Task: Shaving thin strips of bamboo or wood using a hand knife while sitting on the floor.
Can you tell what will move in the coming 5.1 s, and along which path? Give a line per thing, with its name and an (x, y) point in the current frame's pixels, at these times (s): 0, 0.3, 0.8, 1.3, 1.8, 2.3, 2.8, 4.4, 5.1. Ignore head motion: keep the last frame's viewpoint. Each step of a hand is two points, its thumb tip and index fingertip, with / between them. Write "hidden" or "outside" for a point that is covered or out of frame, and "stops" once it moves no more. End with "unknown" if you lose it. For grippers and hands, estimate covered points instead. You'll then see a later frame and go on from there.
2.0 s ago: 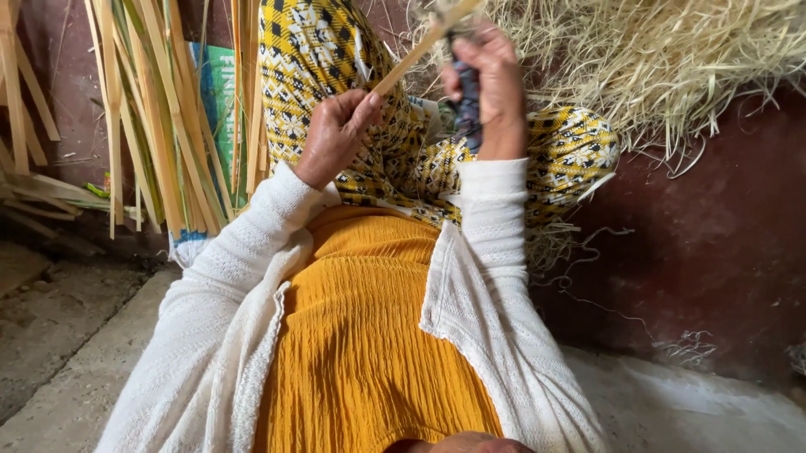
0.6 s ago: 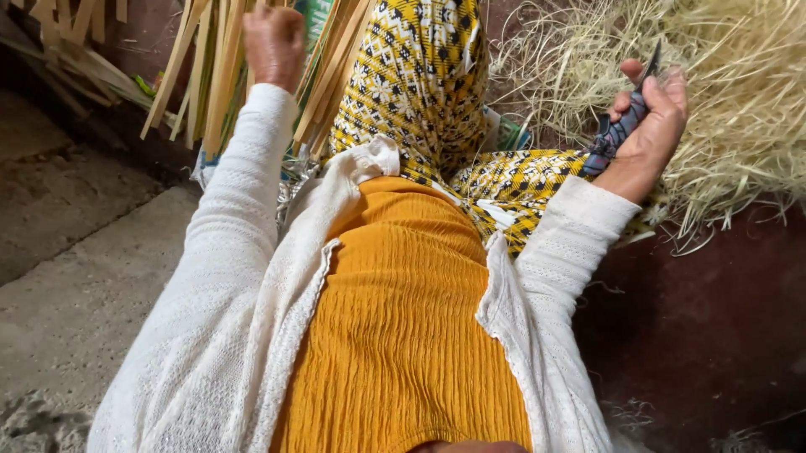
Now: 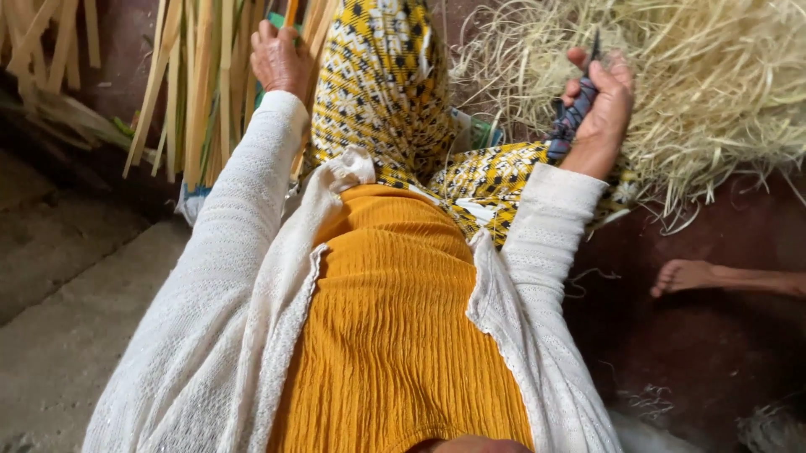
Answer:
knife with cloth-wrapped handle: (578, 101) (573, 99) (535, 116) (527, 117) (484, 137) (485, 141) (492, 134) hidden (483, 128)
thin bamboo strip: (292, 13) outside (449, 8) (508, 71) (510, 61) (513, 66) (525, 69) (496, 76) (512, 60)
left hand: (299, 48)/(298, 43) (303, 50)/(302, 44) (412, 50)/(419, 34) (457, 107)/(465, 105) (462, 97)/(476, 80) (474, 111)/(483, 83) (484, 110)/(488, 91) (419, 122)/(419, 123) (478, 93)/(476, 96)
right hand: (597, 59)/(613, 36) (591, 59)/(601, 35) (541, 82)/(541, 35) (532, 86)/(541, 61) (486, 105)/(492, 67) (485, 107)/(498, 70) (496, 106)/(500, 77) unknown

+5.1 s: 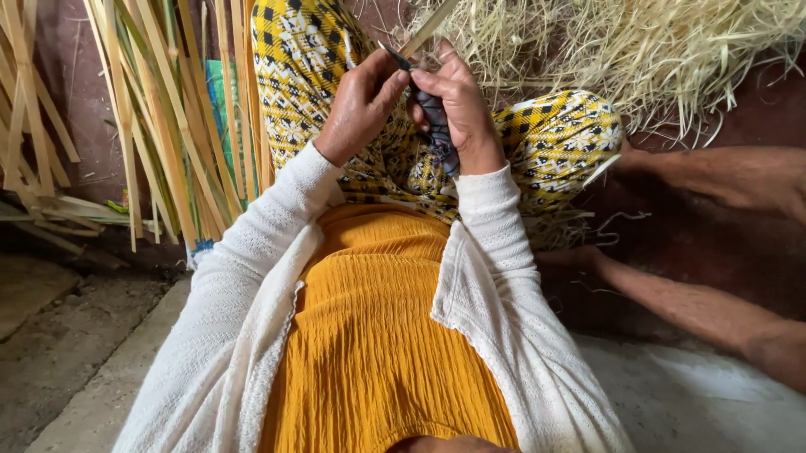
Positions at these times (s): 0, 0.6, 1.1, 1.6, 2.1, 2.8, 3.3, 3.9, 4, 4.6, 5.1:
knife with cloth-wrapped handle: (428, 106) (428, 99) (460, 62) outside outside (471, 25) (478, 11) outside outside outside (528, 24)
thin bamboo strip: (432, 25) outside outside outside (460, 17) outside outside outside outside (463, 4) outside
left hand: (406, 74)/(407, 76) (407, 67)/(401, 76) (402, 56)/(405, 70) (383, 97)/(390, 104) (354, 125)/(363, 130) outside outside (424, 26)/(428, 32) (418, 37)/(424, 43) (383, 98)/(390, 103) (389, 36)/(394, 45)
right hand: (417, 73)/(420, 32) (419, 64)/(418, 38) (449, 26)/outside outside outside outside outside outside outside outside outside

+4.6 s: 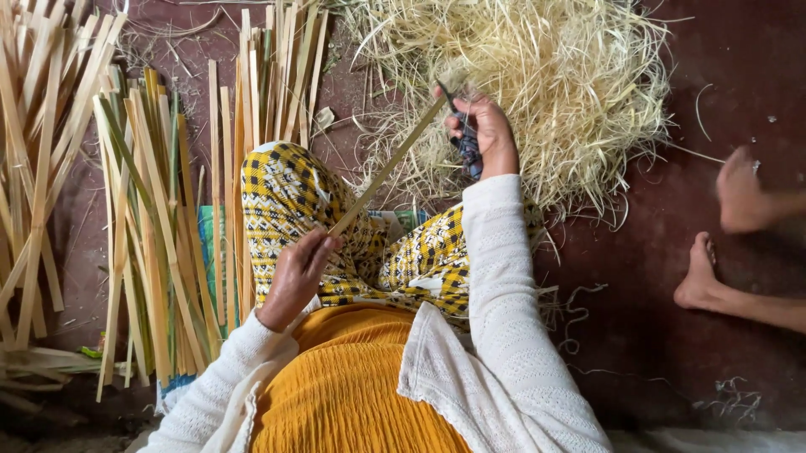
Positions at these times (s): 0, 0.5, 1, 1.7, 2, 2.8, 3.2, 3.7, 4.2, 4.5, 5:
knife with cloth-wrapped handle: (465, 130) (430, 181) (391, 204) (416, 182) (425, 169) (485, 138) (415, 190) (385, 214) (403, 191) (413, 176) (421, 160)
thin bamboo strip: (384, 172) (406, 98) (427, 100) (408, 140) (396, 152) (367, 183) (384, 130) (399, 124) (397, 136) (396, 142) (378, 171)
left hand: (331, 241)/(339, 244) (333, 198)/(338, 202) (347, 195)/(353, 194) (340, 222)/(343, 220) (328, 234)/(333, 230) (298, 270)/(301, 263) (328, 213)/(334, 214) (345, 204)/(347, 200) (346, 226)/(351, 219) (342, 238)/(347, 233) (326, 259)/(333, 254)
right hand: (449, 89)/(470, 93) (416, 144)/(408, 125) (369, 175)/(389, 190) (400, 154)/(407, 155) (408, 140)/(405, 133) (475, 104)/(472, 86) (399, 155)/(399, 150) (368, 187)/(364, 179) (388, 162)/(388, 153) (402, 152)/(395, 128) (411, 131)/(408, 112)

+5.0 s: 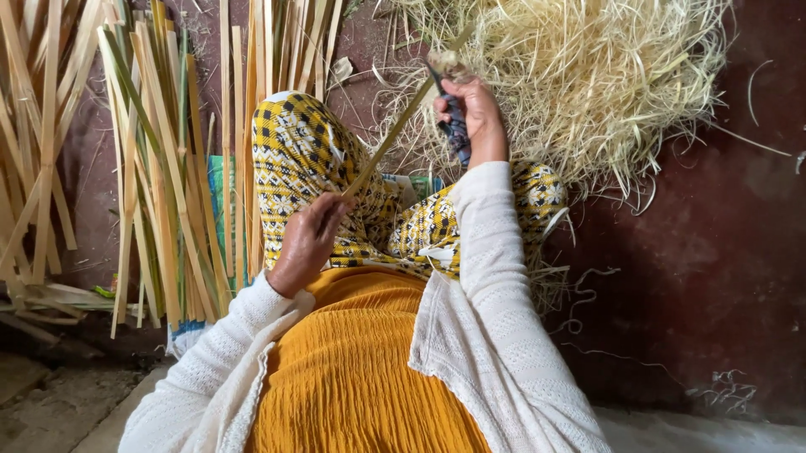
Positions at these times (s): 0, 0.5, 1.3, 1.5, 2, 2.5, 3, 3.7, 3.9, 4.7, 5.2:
knife with cloth-wrapped handle: (451, 111) (484, 103) (416, 159) (422, 158) (430, 156) (413, 187) (410, 192) (414, 187) (414, 185) (467, 155) (471, 160)
thin bamboo strip: (404, 118) (293, 82) (314, 160) (328, 172) (384, 147) (409, 125) (415, 132) (424, 132) (428, 131) (395, 168) (375, 146)
left hand: (345, 207)/(351, 204) (251, 194)/(267, 192) (331, 141)/(355, 140) (332, 164)/(374, 167) (380, 153)/(384, 141) (384, 162)/(391, 135) (396, 175)/(401, 142) (402, 166)/(408, 161) (401, 167)/(404, 154) (386, 184)/(386, 170) (359, 168)/(364, 171)
right hand: (443, 77)/(442, 54) (486, 67)/(494, 46) (408, 120)/(414, 128) (418, 124)/(421, 131) (429, 123)/(421, 126) (410, 150)/(397, 153) (405, 163)/(399, 155) (411, 161)/(403, 183) (412, 162)/(408, 180) (485, 120)/(462, 148) (477, 118)/(474, 94)

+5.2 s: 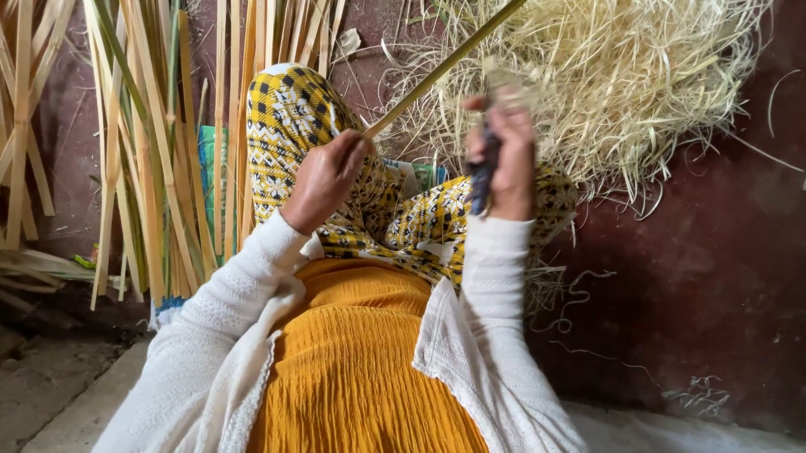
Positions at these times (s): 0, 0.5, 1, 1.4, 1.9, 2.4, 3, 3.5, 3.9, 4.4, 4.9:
knife with cloth-wrapped handle: (486, 145) (414, 179) (417, 178) (419, 175) (452, 157) (552, 109) (411, 175) (413, 171) (417, 170) (473, 131) (518, 123)
thin bamboo strip: (384, 122) (406, 135) (399, 139) (394, 145) (388, 159) (377, 159) (399, 132) (394, 133) (394, 133) (383, 151) (374, 134)
left hand: (366, 144)/(370, 147) (389, 149)/(395, 141) (400, 158)/(397, 151) (400, 155)/(381, 175) (391, 160)/(370, 192) (366, 175)/(362, 193) (389, 146)/(396, 133) (395, 144)/(393, 154) (399, 141)/(390, 157) (379, 161)/(380, 175) (360, 152)/(365, 163)
right hand: (497, 100)/(496, 73) (405, 152)/(418, 167) (409, 148)/(427, 159) (411, 146)/(420, 164) (442, 115)/(444, 122) (562, 62)/(562, 40) (396, 150)/(412, 151) (402, 136)/(423, 144) (407, 135)/(418, 138) (472, 96)/(471, 81) (522, 78)/(527, 39)

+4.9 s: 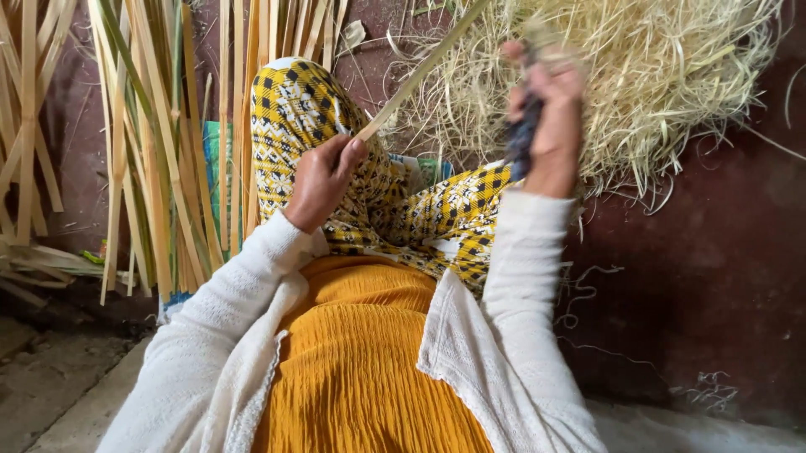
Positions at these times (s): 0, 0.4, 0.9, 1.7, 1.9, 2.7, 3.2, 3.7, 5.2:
knife with cloth-wrapped handle: (526, 113) (415, 165) (416, 164) (451, 127) (468, 115) (421, 167) (443, 149) (462, 131) (453, 132)
thin bamboo strip: (377, 125) (400, 119) (396, 126) (376, 145) (373, 153) (383, 142) (382, 157) (356, 181) (401, 132)
left hand: (362, 143)/(368, 155) (395, 135)/(395, 129) (395, 138)/(394, 143) (383, 151)/(369, 177) (369, 166)/(354, 192) (379, 151)/(366, 178) (377, 166)/(362, 191) (364, 185)/(352, 208) (393, 141)/(402, 127)
right hand: (531, 65)/(536, 24) (406, 133)/(415, 133) (406, 133)/(424, 132) (444, 90)/(463, 88) (463, 78)/(468, 63) (413, 134)/(424, 129) (433, 116)/(437, 114) (454, 98)/(471, 94) (451, 101)/(459, 104)

